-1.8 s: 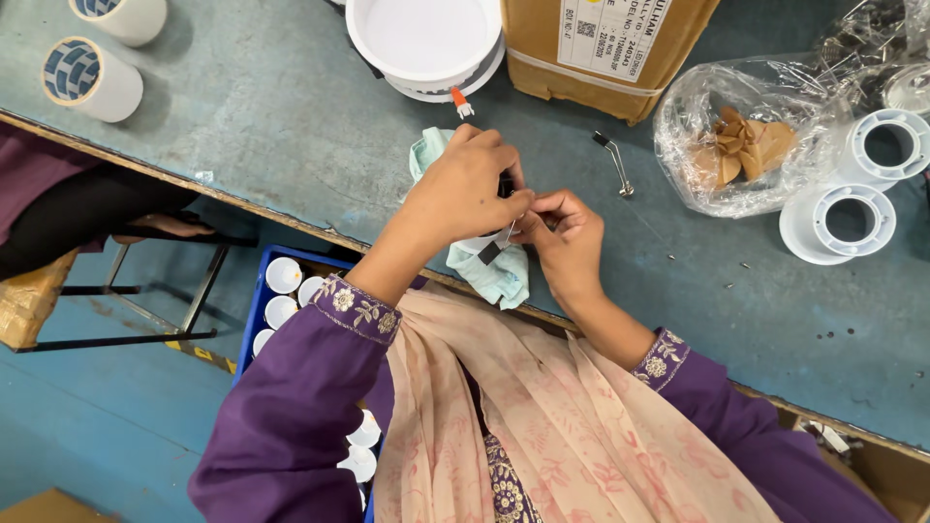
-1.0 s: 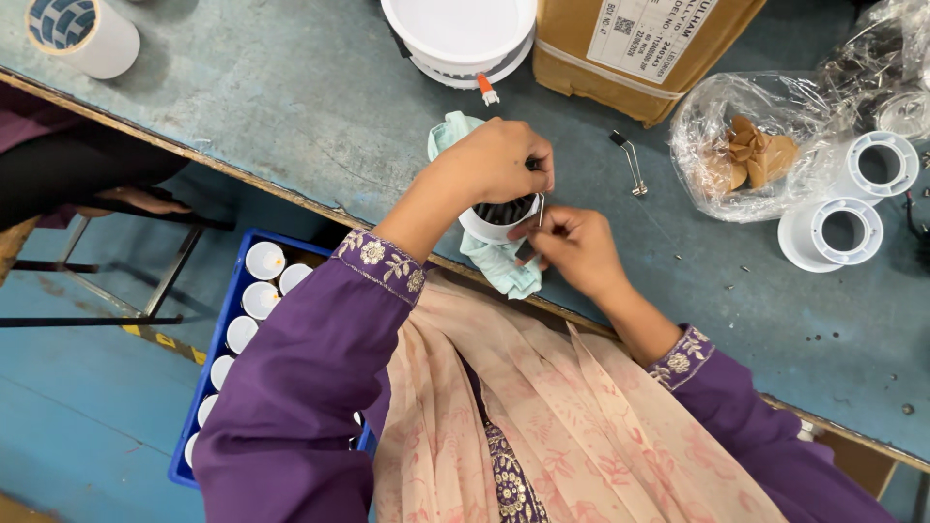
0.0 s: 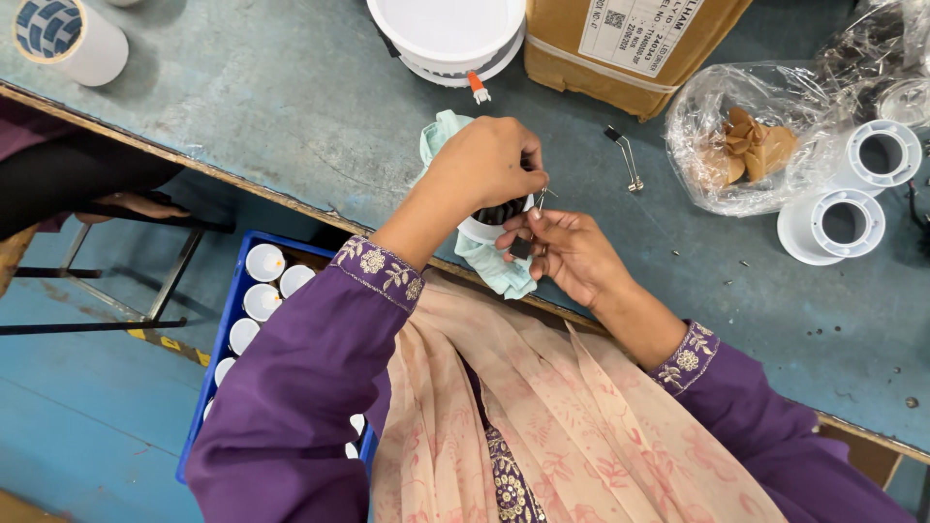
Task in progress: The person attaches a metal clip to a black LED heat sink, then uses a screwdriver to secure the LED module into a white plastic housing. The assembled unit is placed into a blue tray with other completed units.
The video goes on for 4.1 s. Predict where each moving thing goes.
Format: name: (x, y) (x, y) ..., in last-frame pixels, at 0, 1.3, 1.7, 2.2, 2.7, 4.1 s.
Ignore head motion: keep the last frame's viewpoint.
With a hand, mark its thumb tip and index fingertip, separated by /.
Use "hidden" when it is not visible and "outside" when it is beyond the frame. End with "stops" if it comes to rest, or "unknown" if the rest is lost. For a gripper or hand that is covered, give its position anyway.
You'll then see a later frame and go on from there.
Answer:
black finned LED heat sink with white housing: (496, 208) (495, 215) (492, 213) (494, 213) (501, 216) (517, 207)
metal spring clip with black tip: (530, 227) (515, 232) (523, 234) (522, 237) (541, 222) (554, 195)
left hand: (540, 179)/(529, 174) (544, 197)/(527, 188) (538, 199)/(530, 185) (536, 196)/(535, 189) (543, 204)/(540, 192) (537, 171)/(536, 157)
right hand: (535, 211)/(511, 229) (522, 218)/(503, 237) (530, 217)/(521, 227) (525, 220)/(510, 236) (547, 218)/(542, 231) (552, 196)/(552, 195)

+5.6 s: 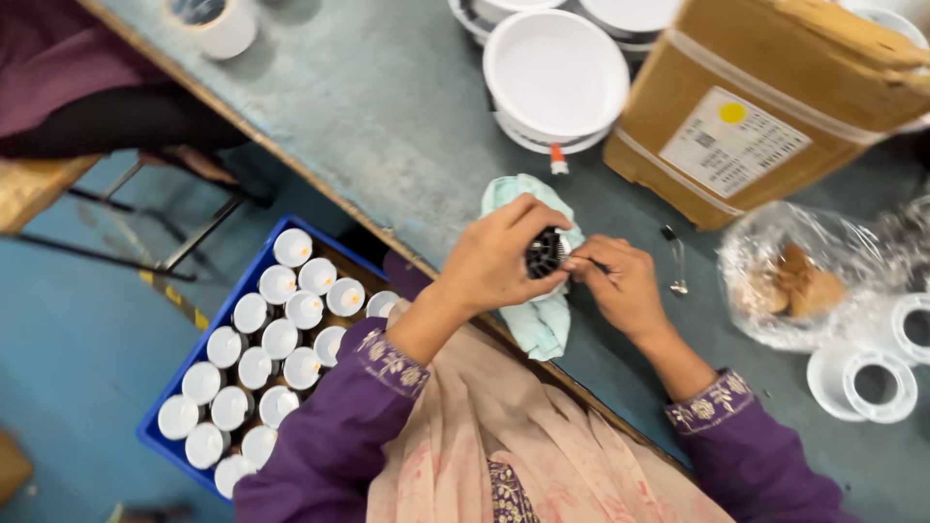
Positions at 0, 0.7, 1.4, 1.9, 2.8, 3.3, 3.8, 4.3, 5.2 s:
black finned LED heat sink with white housing: (541, 254) (546, 257) (533, 262) (533, 265) (537, 252) (519, 260) (523, 267) (512, 263) (531, 265)
metal spring clip with black tip: (577, 260) (571, 267) (566, 270) (560, 265) (557, 261) (545, 287) (533, 296) (518, 286) (535, 292)
small dark screwdriver bit: hidden hidden hidden hidden hidden hidden outside outside (746, 402)
left hand: (565, 273)/(562, 228) (565, 279)/(565, 232) (556, 280)/(551, 244) (545, 287)/(553, 249) (558, 284)/(548, 208) (530, 295)/(503, 204) (526, 302)/(511, 213) (539, 281)/(501, 239) (560, 289)/(522, 238)
right hand: (576, 263)/(574, 265) (564, 268)/(564, 276) (554, 280)/(562, 278) (561, 261)/(556, 269) (562, 258)/(558, 262) (584, 270)/(585, 261) (648, 336)/(644, 334) (611, 328)/(614, 325) outside

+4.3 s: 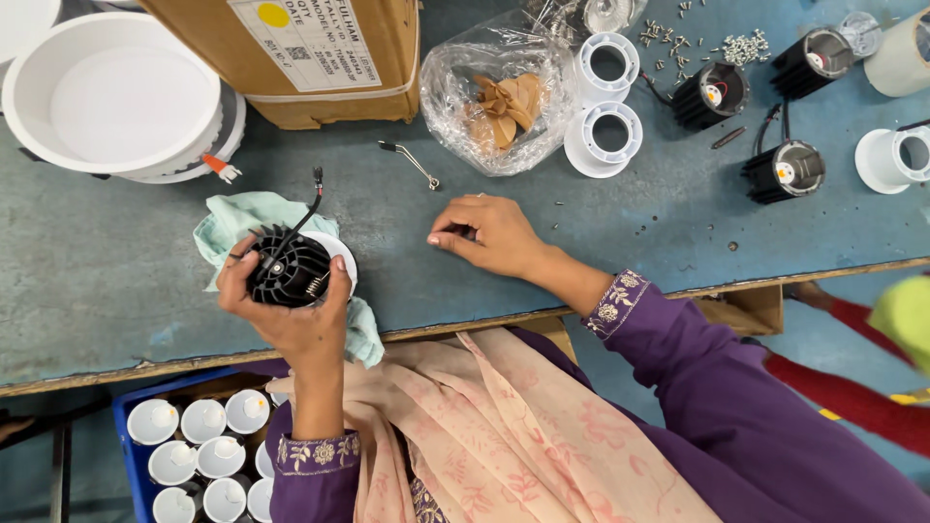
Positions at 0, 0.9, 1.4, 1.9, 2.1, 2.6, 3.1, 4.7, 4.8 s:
black finned LED heat sink with white housing: (295, 269) (319, 247) (323, 238) (323, 233) (322, 232) (322, 233) (324, 235) (313, 222) (316, 218)
metal spring clip with black tip: (321, 282) (329, 277) (333, 268) (330, 266) (331, 265) (328, 265) (336, 267) hidden hidden
small dark screwdriver bit: (727, 138) (528, 216) (400, 265) (315, 259) (320, 254) (327, 246) (334, 247) (460, 165) (460, 165)
left hand: (340, 259)/(258, 261) (354, 253)/(259, 249) (355, 245)/(261, 240) (354, 246)/(257, 240) (356, 246)/(258, 238) (352, 243)/(256, 235) (358, 246)/(265, 232) (337, 265)/(268, 181) (335, 267)/(285, 178)
right hand: (436, 239)/(438, 234) (720, 120)/(707, 107) (431, 242)/(422, 239) (335, 250)/(325, 258) (335, 243)/(326, 253) (328, 248)/(316, 248) (335, 251)/(319, 251) unknown

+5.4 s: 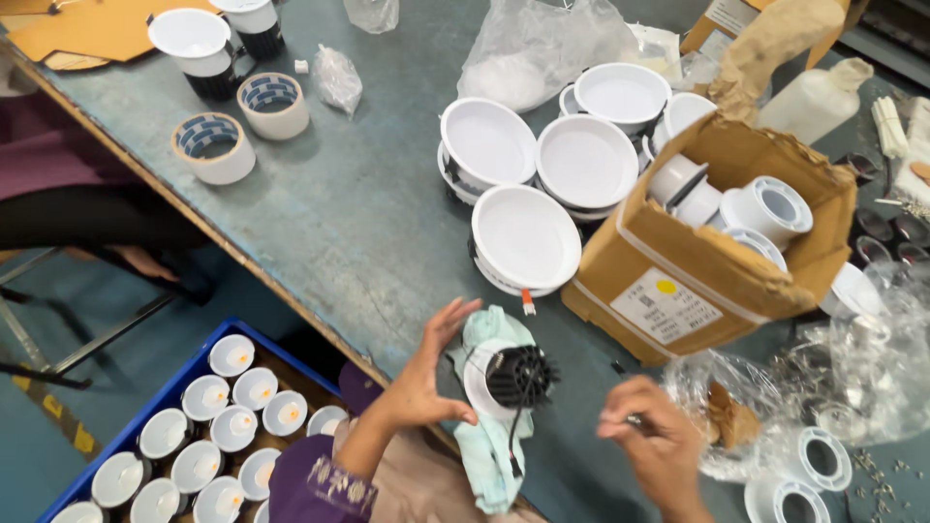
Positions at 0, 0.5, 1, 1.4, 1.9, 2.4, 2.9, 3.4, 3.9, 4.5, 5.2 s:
black finned LED heat sink with white housing: (509, 379) (509, 379) (523, 397) (522, 396) (522, 390) (513, 383) (513, 373) (517, 383) (524, 398) (503, 394) (505, 397)
metal spring clip with black tip: (477, 370) (470, 363) (478, 377) (479, 380) (479, 376) (479, 360) (473, 350) (472, 363) (489, 377) hidden hidden
metal spring clip with black tip: (622, 372) (622, 372) (622, 372) (622, 372) (622, 372) (622, 372) (622, 372) (622, 372) (622, 372) (622, 372) (567, 439)
left hand: (481, 416)/(461, 299) (453, 357)/(450, 329) (468, 365)/(464, 357) (470, 370)/(466, 362) (469, 364)/(465, 357) (464, 347)/(464, 339) (462, 336)/(460, 332) (451, 343)/(453, 338) (507, 429)/(484, 345) (484, 416)/(472, 334) outside/(560, 509)
right hand: (602, 427)/(608, 424) (556, 338)/(544, 331) (541, 350)/(538, 349) (535, 351)/(536, 348) (532, 349)/(533, 346) (528, 337)/(529, 337) (529, 317)/(530, 318) (532, 311)/(529, 315) (519, 313)/(520, 317) (620, 424)/(634, 403) (596, 458)/(599, 429)

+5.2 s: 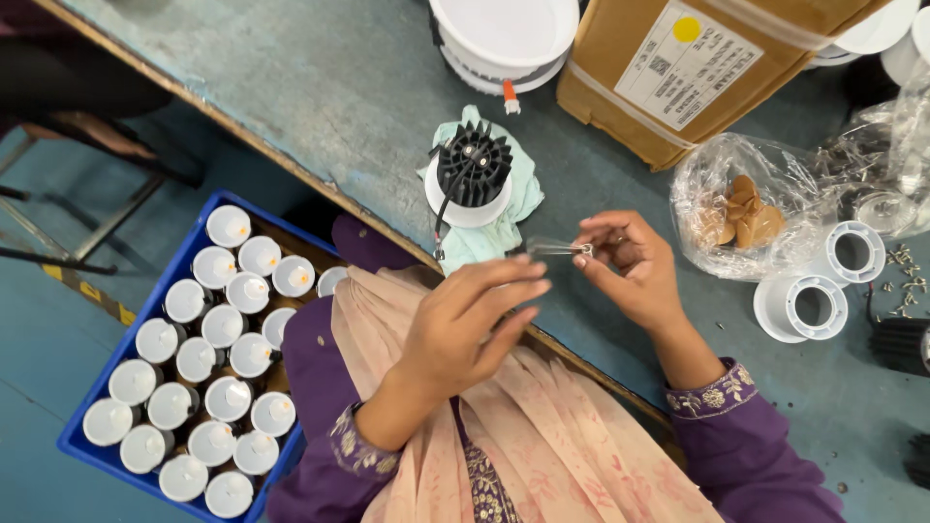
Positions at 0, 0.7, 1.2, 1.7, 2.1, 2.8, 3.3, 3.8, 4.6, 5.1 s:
metal spring clip with black tip: (559, 250) (487, 293) (497, 294) (527, 284) (530, 287) (543, 275) (557, 249) (556, 269) (545, 245) (502, 202)
small dark screwdriver bit: hidden (624, 262) outside hidden hidden hidden hidden hidden hidden hidden
left hand: (527, 306)/(532, 279) (496, 289)/(506, 282) (503, 294)/(512, 284) (525, 288)/(523, 277) (528, 286)/(520, 281) (532, 284)/(530, 281) (551, 265)/(551, 247) (551, 279)/(557, 269) (476, 157)/(474, 123) (532, 134)/(515, 139)
right hand: (587, 257)/(591, 227) (644, 276)/(652, 262) outside (582, 266)/(571, 253) (546, 267)/(530, 262) (551, 255)/(544, 247) (558, 243)/(554, 233) (558, 255)/(549, 250) (560, 216)/(558, 211) (526, 193)/(527, 191)

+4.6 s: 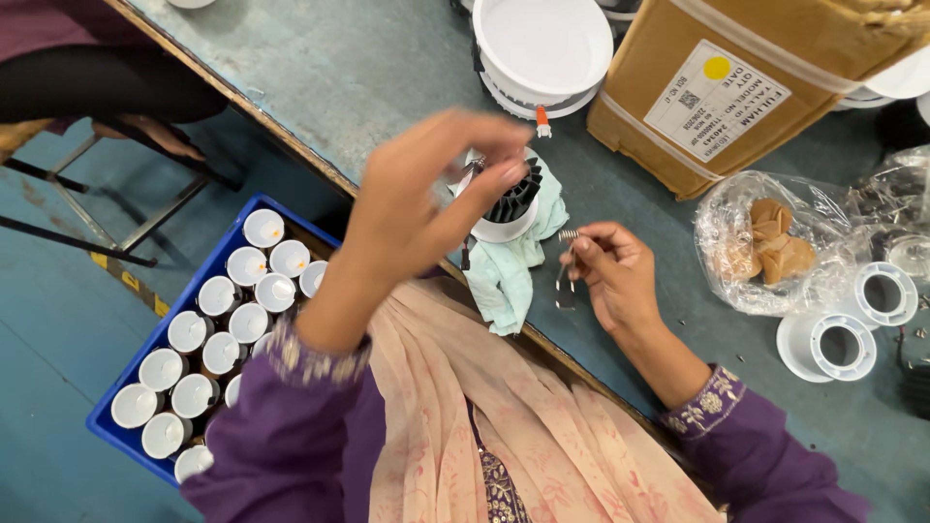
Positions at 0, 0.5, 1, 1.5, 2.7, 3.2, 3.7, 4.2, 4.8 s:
black finned LED heat sink with white housing: (506, 196) (503, 210) (502, 209) (493, 205) stops
metal spring clip with black tip: (565, 267) (524, 224) (515, 218) (505, 228) (528, 233) (518, 229) (523, 234) (521, 224) (526, 218)
left hand: (505, 177)/(506, 146) (559, 160)/(542, 163) (550, 159)/(529, 172) (534, 204)/(521, 189) (535, 197)/(533, 186) (532, 203)/(529, 187) (529, 199)/(531, 192) (525, 193)/(528, 192) (521, 193)/(526, 191)
right hand: (581, 240)/(579, 234) (549, 215)/(550, 214) (532, 216)/(530, 214) (528, 213)/(535, 216) (541, 226)/(509, 232) (518, 225)/(499, 237) (533, 223)/(518, 240) (523, 214)/(504, 235) (520, 214)/(509, 239)

